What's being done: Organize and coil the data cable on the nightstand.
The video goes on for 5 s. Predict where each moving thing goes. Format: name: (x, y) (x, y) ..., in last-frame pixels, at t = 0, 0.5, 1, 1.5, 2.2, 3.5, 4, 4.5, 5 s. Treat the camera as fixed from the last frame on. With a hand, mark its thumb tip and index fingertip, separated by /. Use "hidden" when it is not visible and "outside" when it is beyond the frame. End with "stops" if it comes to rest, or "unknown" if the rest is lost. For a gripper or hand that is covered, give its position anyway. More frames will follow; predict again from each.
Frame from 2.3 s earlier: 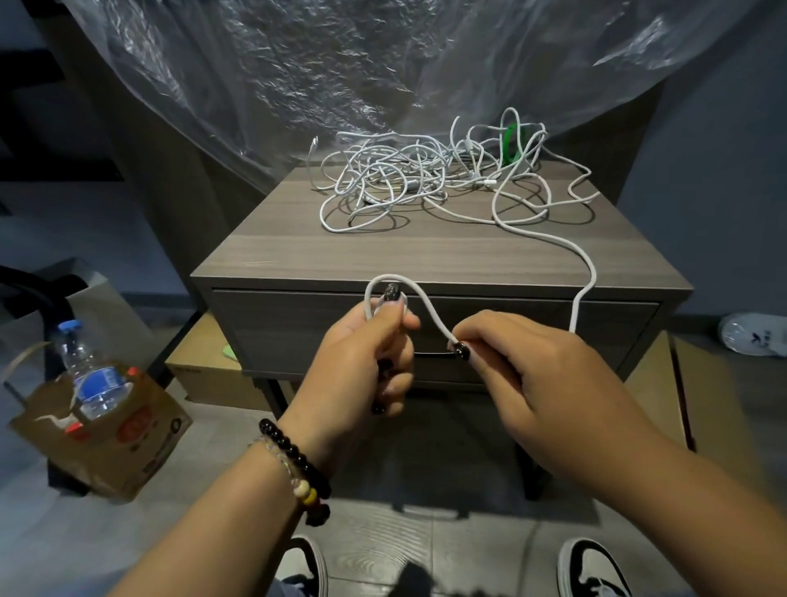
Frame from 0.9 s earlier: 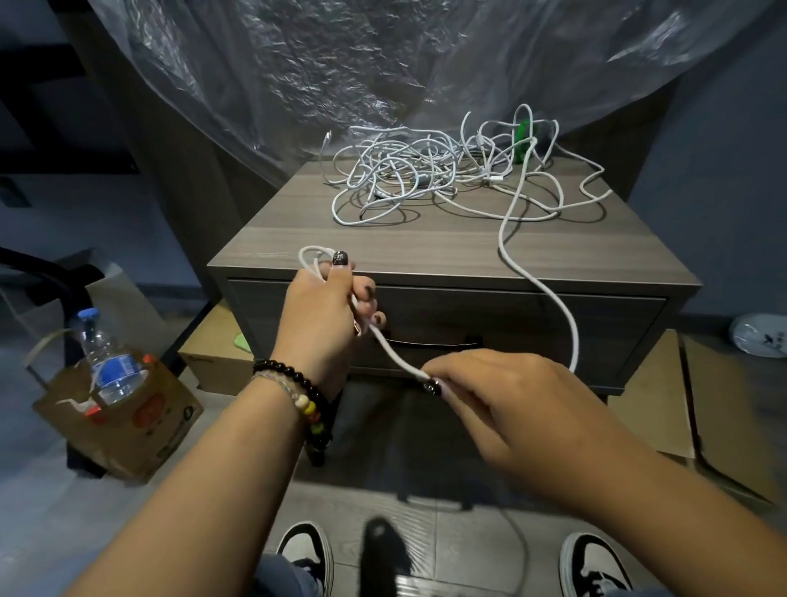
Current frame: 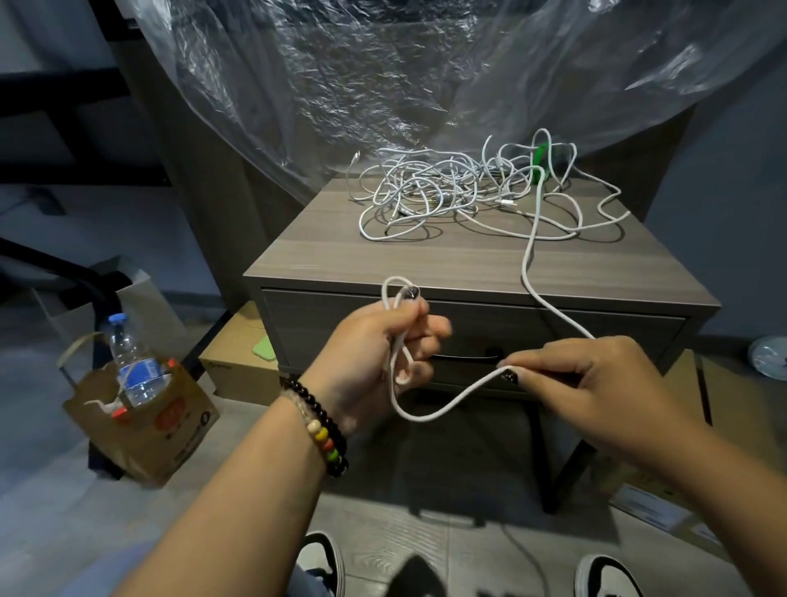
white data cable: (400, 369) (456, 400) (481, 348) (456, 304) (446, 286) (399, 348) (375, 348) (426, 374) (475, 359)
left hand: (424, 302)/(431, 310) (481, 352)/(493, 372) (507, 361)/(517, 399) (435, 317)/(444, 339) (414, 300)/(417, 329) (379, 288)/(401, 288) (354, 260)/(361, 271) (447, 330)/(461, 352) (485, 368)/(494, 388)
right hand: (510, 377)/(496, 364) (515, 349)/(502, 336) (517, 355)/(510, 349) (530, 342)/(516, 348) (524, 362)/(487, 324) (473, 427)/(446, 414) (521, 379)/(502, 388) (513, 377)/(493, 370) (522, 384)/(535, 394)

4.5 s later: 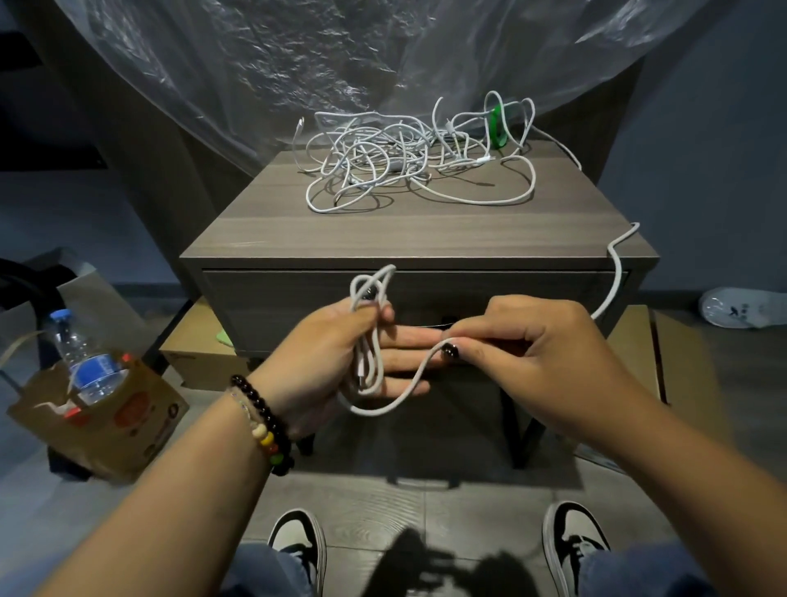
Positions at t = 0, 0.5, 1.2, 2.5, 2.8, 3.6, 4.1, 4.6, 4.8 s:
white data cable: (369, 345) (419, 326) (416, 319) (376, 241) (455, 230) (442, 265) (402, 293) (345, 251) (375, 258)
left hand: (390, 299)/(404, 320) (432, 335)/(439, 353) (425, 332)/(418, 352) (364, 255)/(366, 258) (422, 251)/(429, 254) (399, 228)/(410, 244) (396, 295)/(399, 314) (337, 245)/(339, 264) (374, 233)/(373, 283)
right hand: (454, 340)/(436, 335) (466, 347)/(479, 355) (484, 312)/(494, 326) (689, 218)/(677, 218) (605, 127)/(588, 112) (534, 304)/(526, 314) (520, 305)/(489, 286) (489, 290)/(461, 312) (498, 279)/(470, 295)

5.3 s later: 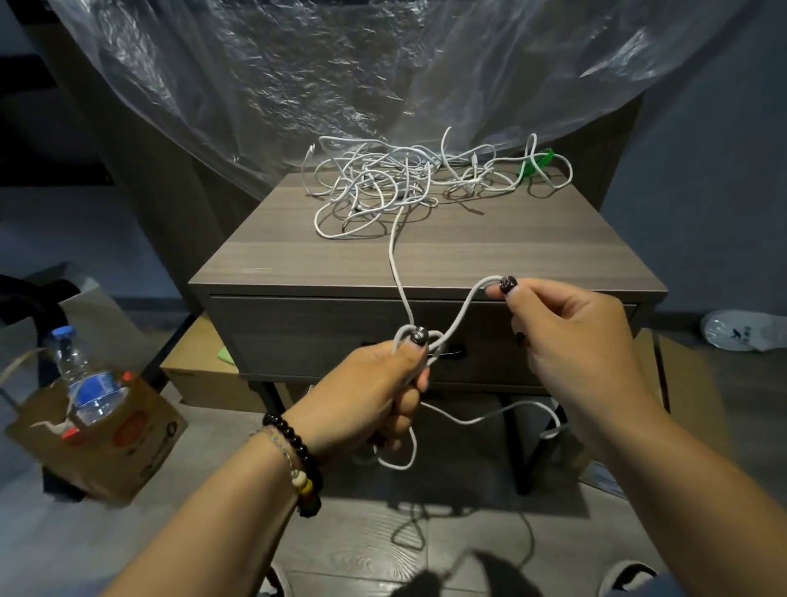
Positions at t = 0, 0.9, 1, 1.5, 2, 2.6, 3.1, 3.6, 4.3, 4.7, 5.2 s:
white data cable: (430, 346) (381, 341) (356, 332) (313, 350) (337, 326) (414, 404) (429, 404) (438, 354) (413, 319) (420, 371) (397, 338)
left hand: (422, 336)/(426, 381) (370, 303)/(394, 350) (341, 294)/(375, 333) (274, 297)/(310, 308) (327, 272)/(357, 312) (422, 336)/(452, 389) (446, 340)/(479, 392) (431, 326)/(445, 376) (419, 326)/(403, 367) (436, 392)/(407, 390) (375, 310)/(425, 370)
right hand: (509, 285)/(485, 285) (419, 385)/(418, 400) (412, 387)/(408, 399) (385, 438)/(397, 484) (461, 389)/(457, 393) (447, 373)/(439, 364) (465, 352)/(460, 343) (471, 335)/(470, 332) (492, 349)/(483, 372) (489, 325)/(474, 322) (437, 381)/(413, 354)

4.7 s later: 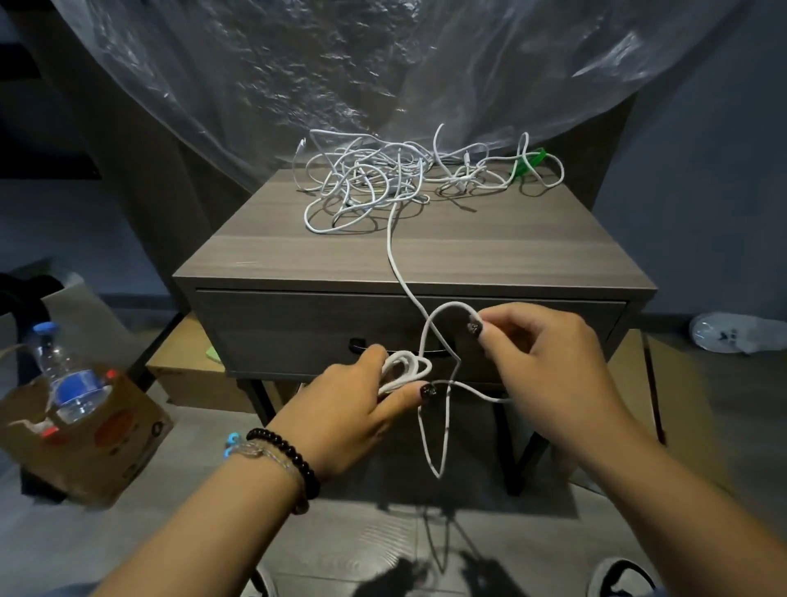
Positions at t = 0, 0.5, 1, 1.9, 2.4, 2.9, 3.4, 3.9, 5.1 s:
white data cable: (408, 367) (385, 332) (379, 334) (288, 334) (366, 375) (387, 404) (383, 390) (405, 460) (333, 331)
left hand: (424, 387)/(395, 386) (362, 303)/(414, 366) (374, 300)/(400, 332) (275, 269)/(305, 276) (380, 323)/(401, 353) (407, 352)/(419, 386) (410, 353)/(420, 375) (434, 437)/(450, 448) (341, 299)/(323, 347)
right hand: (479, 321)/(463, 317) (424, 376)/(401, 349) (407, 405)/(381, 388) (379, 432)/(360, 442) (430, 385)/(435, 396) (426, 385)/(434, 387) (459, 357)/(460, 354) (448, 446)/(406, 375) (512, 318)/(511, 319)

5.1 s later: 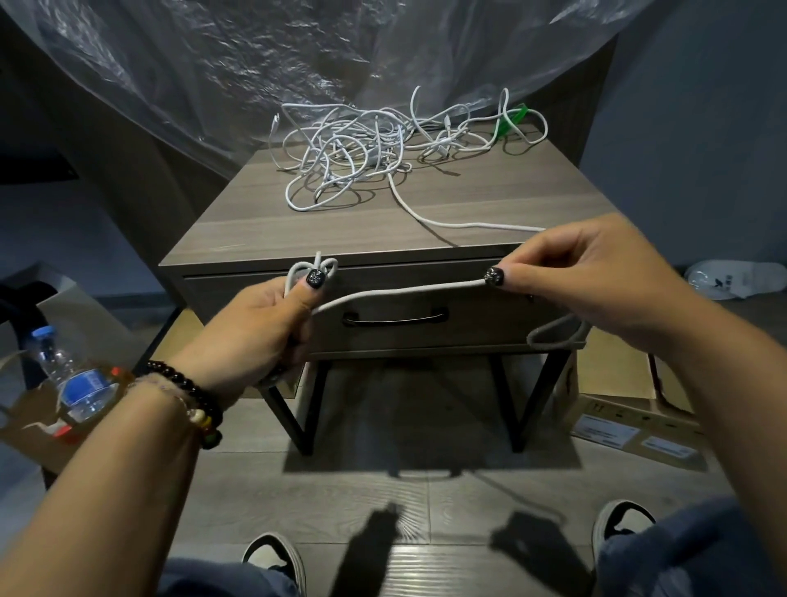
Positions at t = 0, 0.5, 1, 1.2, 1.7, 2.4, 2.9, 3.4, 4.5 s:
white data cable: (320, 302) (375, 315) (352, 302) (344, 299) (338, 312) (310, 320) (299, 320) (313, 329) (405, 389)
left hand: (326, 270)/(313, 319) (394, 308)/(404, 336) (383, 296)/(424, 300) (368, 281)/(423, 284) (342, 262)/(376, 293) (277, 261)/(309, 283) (267, 268)/(295, 286) (324, 268)/(327, 289) (455, 363)/(452, 381)
right hand: (494, 273)/(493, 274) (493, 245)/(490, 259) (421, 313)/(430, 337) (407, 325)/(415, 349) (410, 342)/(400, 355) (391, 381)/(400, 405) (416, 388)/(405, 365) (409, 415)/(421, 451) (471, 295)/(474, 314)

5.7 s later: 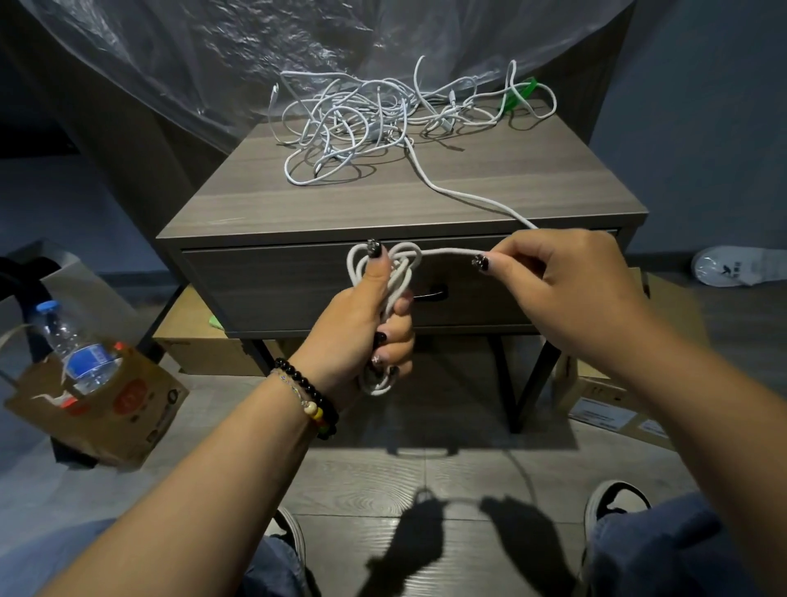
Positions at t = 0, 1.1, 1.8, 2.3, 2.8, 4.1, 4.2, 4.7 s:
white data cable: (391, 295) (343, 277) (309, 269) (322, 283) (293, 272) (349, 299) (359, 305) (410, 343)
left hand: (385, 246)/(404, 308) (378, 255)/(398, 278) (329, 230)/(364, 261) (346, 246)/(368, 277) (300, 224)/(319, 264) (329, 230)/(365, 283) (334, 234)/(382, 291) (404, 282)/(453, 329)
right hand: (483, 253)/(478, 265) (426, 323)/(416, 326) (420, 327)/(410, 330) (407, 350)/(401, 353) (426, 326)/(420, 336) (410, 348)/(393, 348) (418, 334)/(394, 330) (453, 285)/(449, 275)

